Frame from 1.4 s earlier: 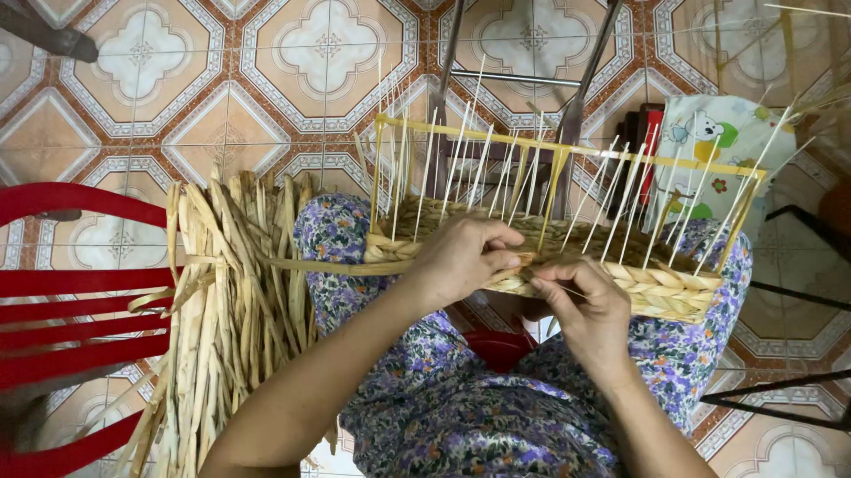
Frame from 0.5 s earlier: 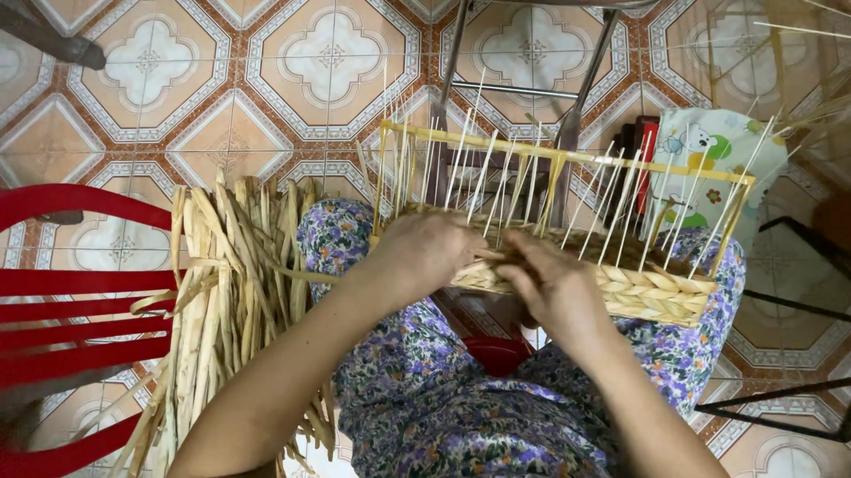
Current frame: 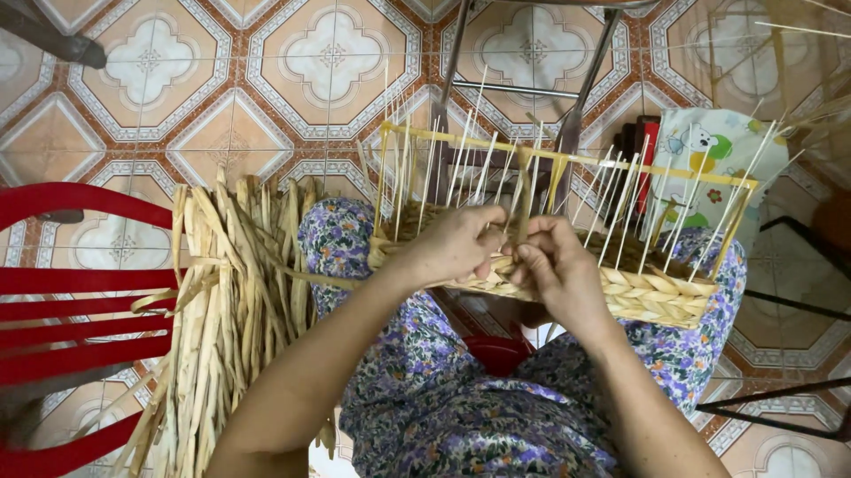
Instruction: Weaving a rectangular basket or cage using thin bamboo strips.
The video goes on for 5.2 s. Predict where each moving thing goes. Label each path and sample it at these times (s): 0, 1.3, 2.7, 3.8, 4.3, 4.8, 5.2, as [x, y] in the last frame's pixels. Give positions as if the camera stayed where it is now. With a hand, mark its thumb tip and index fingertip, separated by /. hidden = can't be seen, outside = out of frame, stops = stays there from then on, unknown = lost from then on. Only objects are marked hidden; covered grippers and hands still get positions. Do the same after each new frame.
dried water hyacinth strand: [332, 281] [389, 171] [310, 254] [478, 198] [377, 326] [380, 339] [380, 339]
dried water hyacinth strand: hidden hidden hidden hidden hidden [211, 242] [121, 304]
left hand: [502, 238]/[507, 244] [479, 255]/[474, 240] [472, 306]/[437, 273] [462, 271]/[454, 244] [385, 245]/[386, 229] [244, 232]/[225, 239] outside
right hand: [522, 252]/[523, 244] [481, 243]/[489, 240] [497, 233]/[508, 215] [461, 247]/[455, 245] [468, 247]/[470, 240] [506, 261]/[497, 247] [507, 250]/[495, 234]

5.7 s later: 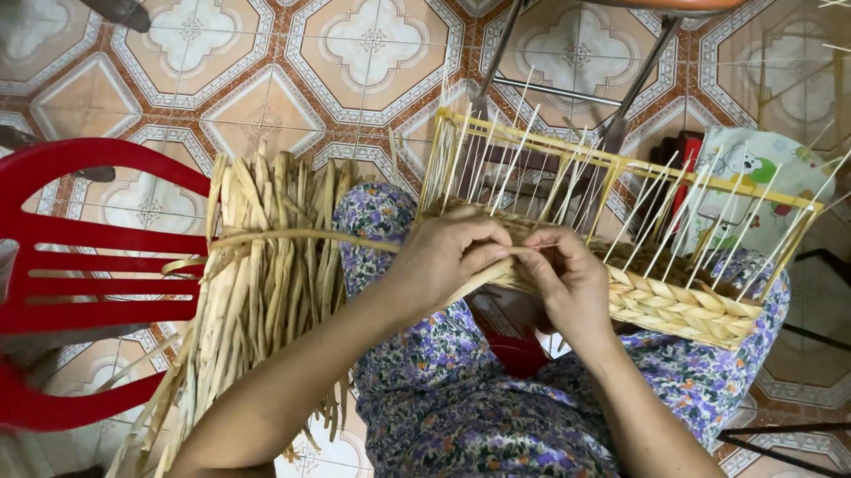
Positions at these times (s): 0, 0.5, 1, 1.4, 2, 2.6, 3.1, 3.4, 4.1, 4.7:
dried water hyacinth strand: [459, 292] [459, 292] [459, 292] [459, 292] [459, 292] [459, 292] [459, 292] [446, 305] [288, 237] [293, 243]
dried water hyacinth strand: [326, 236] [328, 222] [298, 235] [252, 207] [289, 206] [332, 219] [333, 231] [334, 232] [460, 230] [474, 82]
left hand: [506, 257]/[505, 247] [496, 255]/[494, 249] [457, 241]/[462, 221] outside/[160, 3] [96, 175]/[39, 144] [495, 250]/[500, 239] [504, 250]/[502, 233] [498, 255]/[489, 244] [445, 243]/[460, 229] [490, 213]/[488, 224]
right hand: [524, 253]/[526, 247] [524, 279]/[528, 274] [514, 236]/[517, 234] [476, 271]/[467, 247] [483, 320]/[474, 332] [526, 242]/[525, 221] [528, 267]/[532, 266] [515, 275]/[522, 271] [509, 225]/[506, 220] [502, 229]/[502, 220]

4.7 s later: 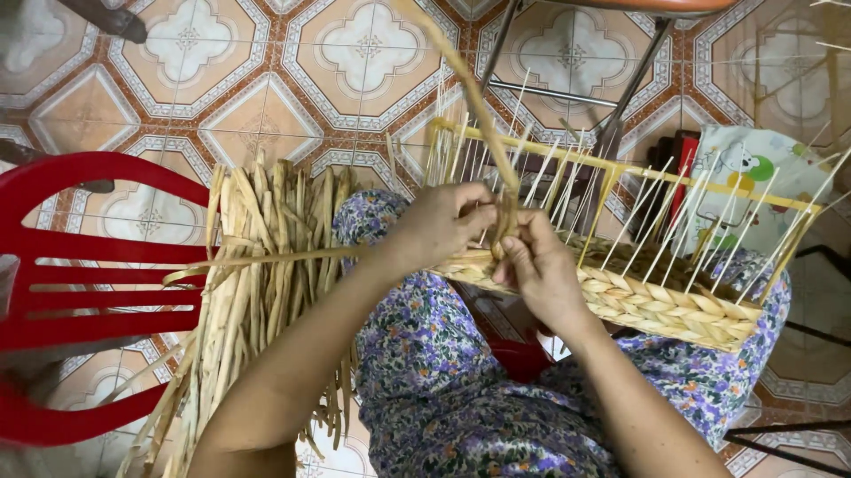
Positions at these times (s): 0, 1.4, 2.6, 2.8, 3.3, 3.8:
dried water hyacinth strand: [293, 256] [309, 232] [364, 148] [417, 103] [277, 234] [238, 220]
dried water hyacinth strand: [472, 93] [315, 108] [185, 181] [207, 242] [182, 355] [151, 87]
left hand: [489, 223]/[488, 234] [461, 226]/[449, 226] [442, 227]/[430, 218] [446, 202]/[454, 205] [412, 247]/[429, 223] [411, 222]/[401, 202]
right hand: [502, 239]/[502, 230] [466, 240]/[471, 236] [446, 226]/[445, 224] [462, 223]/[459, 222] [448, 235]/[430, 228] [421, 228]/[424, 226]

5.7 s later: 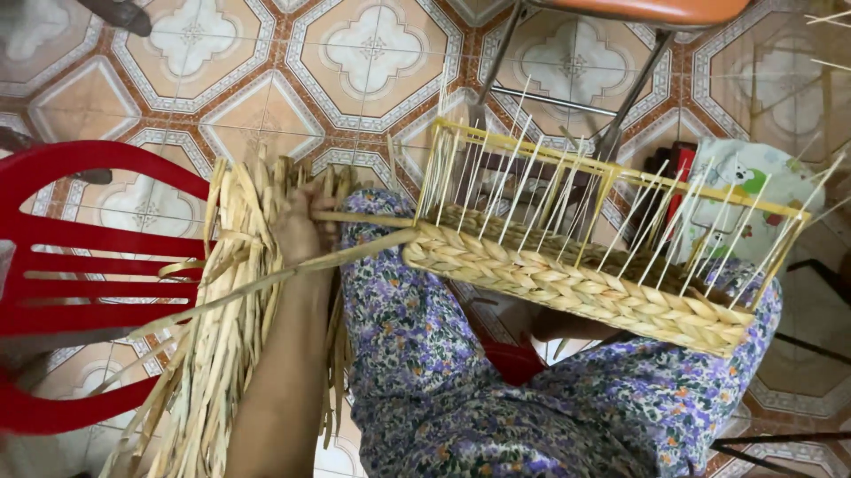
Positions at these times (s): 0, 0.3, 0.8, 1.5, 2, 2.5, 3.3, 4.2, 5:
rectangular woven basket with bamboo stakes: [592, 248] [591, 251] [595, 255] [639, 209] [645, 211] [608, 285] [598, 276] [585, 269] [589, 263]
dried water hyacinth strand: [359, 218] [359, 218] [232, 199] [400, 153] outside [813, 258] outside [643, 424] [586, 388]
dried water hyacinth strand: [266, 281] [266, 281] [168, 352] [440, 71] [754, 463] [698, 462] outside outside outside
left hand: [293, 189]/[318, 187] [320, 203]/[323, 229] [405, 233]/[411, 221] [269, 100]/[282, 95] [468, 232]/[454, 154] [494, 287]/[444, 219] [785, 407]/[802, 395] [648, 376]/[707, 312] [698, 312]/[674, 308]
right hand: outside/[677, 460] [459, 232]/[449, 222] [433, 222]/[427, 219] [538, 150]/[552, 133] [850, 264]/outside [736, 338]/[741, 302] [714, 306]/[705, 291] [739, 311]/[733, 285] [718, 305]/[714, 300]

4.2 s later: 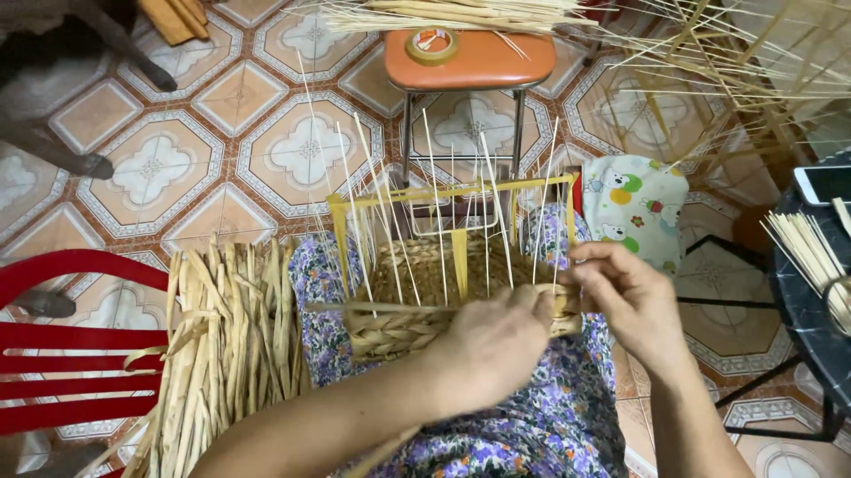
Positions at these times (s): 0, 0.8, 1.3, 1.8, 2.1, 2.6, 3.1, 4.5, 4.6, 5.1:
dried water hyacinth strand: [386, 308] [374, 304] [357, 364] [432, 195] [541, 182] [360, 335] [342, 318] [448, 227] [457, 230] [487, 222]
dried water hyacinth strand: [386, 449] [606, 126] [368, 254] [316, 247] [306, 312] [321, 375] [305, 273] [307, 354] [308, 394] [321, 351]
left hand: [525, 339]/[545, 275] [541, 278]/[534, 282] [490, 317]/[509, 274] [536, 304]/[506, 277] [511, 269]/[504, 274] [477, 333]/[502, 273] [460, 310]/[473, 276] [443, 330]/[454, 311] [455, 336]/[459, 316] [449, 278]/[445, 273]
right hand: [583, 272]/[574, 254] [564, 271]/[560, 268] [542, 272]/[540, 269] [520, 282]/[523, 267] [532, 279]/[530, 273] [512, 294]/[501, 269] [493, 307]/[490, 281] [482, 294]/[485, 273] [483, 293]/[495, 262] [476, 293]/[479, 294]

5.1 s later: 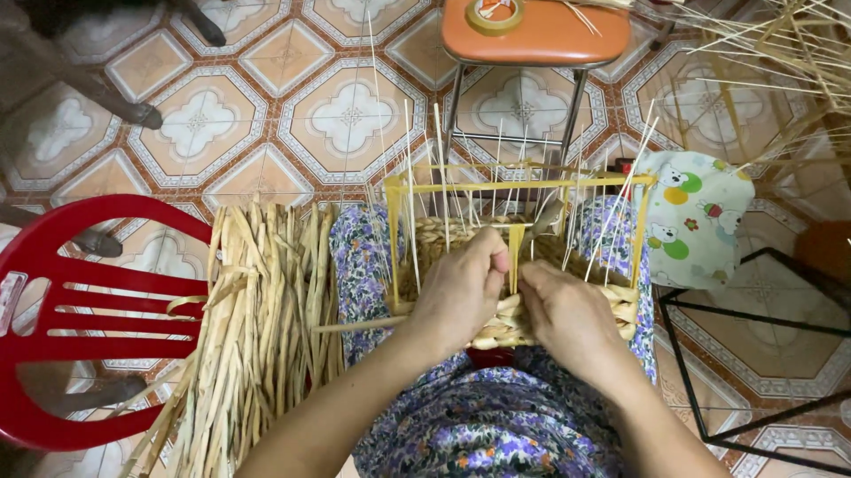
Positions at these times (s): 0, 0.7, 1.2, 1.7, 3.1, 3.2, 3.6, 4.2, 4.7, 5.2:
dried water hyacinth strand: [545, 216] [462, 309] [399, 287] hidden [479, 261] [492, 248] [429, 299] stops
dried water hyacinth strand: [364, 324] [449, 336] [340, 378] [410, 240] hidden hidden hidden [409, 351] stops
dried water hyacinth strand: hidden hidden hidden hidden hidden hidden hidden hidden [244, 259] [191, 219]
left hand: [498, 270]/[496, 263] [422, 296]/[441, 287] [488, 371]/[495, 280] [477, 302]/[471, 292] [465, 289]/[460, 279] [470, 285]/[472, 283] [432, 313]/[415, 279] [359, 259]/[362, 255] [271, 264]/[258, 265] [188, 222]/[185, 206]
right hand: [523, 288]/[525, 290] [586, 303]/[576, 282] [547, 314]/[543, 284] [494, 299]/[496, 283] [487, 298]/[488, 286] [495, 292]/[500, 286] [454, 313]/[454, 299] [488, 293]/[490, 279] [536, 304]/[527, 289] [507, 316]/[493, 300]

